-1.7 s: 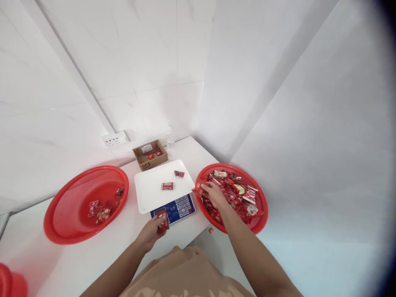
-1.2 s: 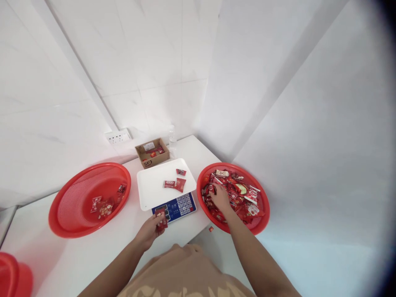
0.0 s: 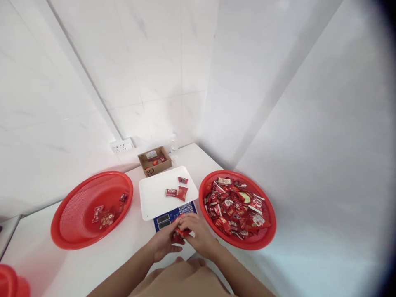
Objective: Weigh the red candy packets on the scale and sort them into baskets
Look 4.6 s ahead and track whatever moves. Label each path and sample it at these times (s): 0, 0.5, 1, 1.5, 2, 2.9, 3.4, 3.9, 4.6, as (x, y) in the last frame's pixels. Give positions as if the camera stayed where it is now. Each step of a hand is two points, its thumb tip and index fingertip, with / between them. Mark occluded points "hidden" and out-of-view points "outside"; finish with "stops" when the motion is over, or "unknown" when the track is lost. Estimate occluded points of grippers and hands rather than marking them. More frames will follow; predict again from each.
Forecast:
red snack packet with gold picture: (183, 232) (171, 185) (171, 181) stops
bunch of red candy packets: (178, 236) (168, 200) (183, 241) (184, 249) (175, 240) (172, 239) (173, 240) (174, 240) (181, 234)
small bright red candy: hidden hidden hidden hidden hidden hidden (228, 202) (195, 208) (177, 189)
left hand: (178, 217)/(185, 229) (168, 187)/(174, 193) (188, 238)/(185, 219) (191, 242)/(192, 247) (183, 231)/(177, 240) (178, 228)/(174, 238) (180, 228)/(175, 238) (181, 230)/(177, 238) (189, 241)/(182, 234)
right hand: (184, 233)/(180, 233) (201, 224)/(197, 223) (190, 230)/(187, 224) (189, 233)/(189, 242) (229, 228)/(229, 221) (226, 204)/(224, 205) (229, 202)/(234, 204) (194, 207)/(194, 203) (179, 237)/(180, 240)

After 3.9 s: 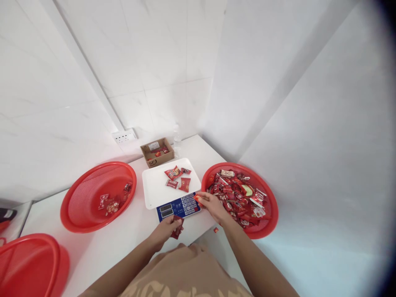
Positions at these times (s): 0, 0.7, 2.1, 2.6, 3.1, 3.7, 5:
bunch of red candy packets: (177, 228) (184, 223) hidden hidden hidden hidden hidden
small bright red candy: (197, 198) (179, 180) (179, 180) (179, 180) (179, 180) (179, 180) hidden
left hand: (184, 219)/(180, 226) (191, 229)/(184, 222) (186, 233)/(185, 228) (185, 233)/(184, 229) (185, 234)/(184, 230) (183, 234)/(183, 230) (168, 227)/(169, 224)
right hand: (197, 197)/(196, 193) (182, 225)/(182, 227) (222, 207)/(223, 199) (229, 198)/(231, 194) (233, 193)/(232, 192) (236, 191)/(232, 191) (186, 183)/(185, 180)

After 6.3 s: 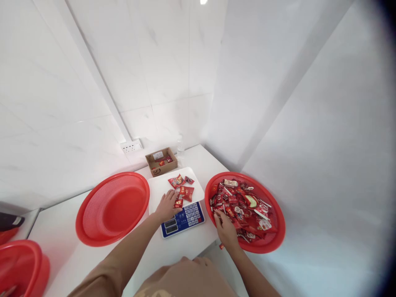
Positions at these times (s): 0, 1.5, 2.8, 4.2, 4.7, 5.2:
red snack packet with gold picture: (176, 181) (175, 180) (124, 199) stops
left hand: (180, 208)/(178, 193) (190, 193)/(183, 181) (161, 189)/(158, 179) (144, 208)/(141, 201) (178, 213)/(178, 205) (190, 199)/(193, 198)
right hand: (216, 215)/(213, 211) (216, 215)/(214, 212) (215, 214)/(213, 211) (220, 220)/(224, 204) (237, 206)/(240, 202) (192, 195)/(189, 196)

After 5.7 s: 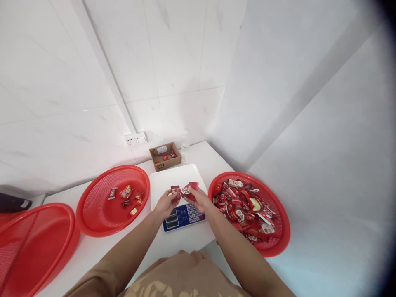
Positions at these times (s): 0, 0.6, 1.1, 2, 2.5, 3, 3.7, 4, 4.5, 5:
dark red and white candy packet: (186, 192) (180, 186) stops
dark red printed candy packet: (175, 194) (170, 206) (172, 212) (168, 224) (163, 227) (159, 228) (169, 220) (190, 217) hidden hidden
red and orange snack packet: hidden hidden hidden hidden (227, 194) (211, 195) (187, 196) stops
red packet with white edge: hidden hidden hidden hidden (225, 206) (214, 208) (197, 210) (195, 216) (181, 218) (168, 223)
left hand: (177, 192)/(175, 190) (170, 203)/(170, 202) (174, 209)/(175, 208) (170, 219)/(171, 219) (165, 221)/(167, 221) (160, 226)/(161, 215) (172, 212)/(173, 210) (194, 205)/(197, 210) (186, 212)/(185, 211) (173, 217)/(172, 216)
right hand: (188, 186)/(187, 187) (202, 189)/(201, 181) (223, 209)/(222, 201) (221, 193)/(223, 190) (228, 192)/(228, 189) unknown

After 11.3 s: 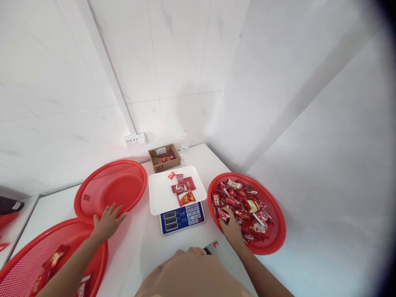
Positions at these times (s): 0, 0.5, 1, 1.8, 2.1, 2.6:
dark red and white candy packet: (179, 188) (179, 188) (175, 190) (170, 194) (133, 186) (111, 200)
red and orange snack packet: (186, 198) (186, 198) (186, 198) (174, 195) (138, 185) (130, 197)
left hand: (121, 214)/(121, 206) (146, 199)/(144, 191) (188, 199)/(182, 187) (171, 199)/(171, 193) (139, 186)/(132, 178) (179, 181)/(173, 172)

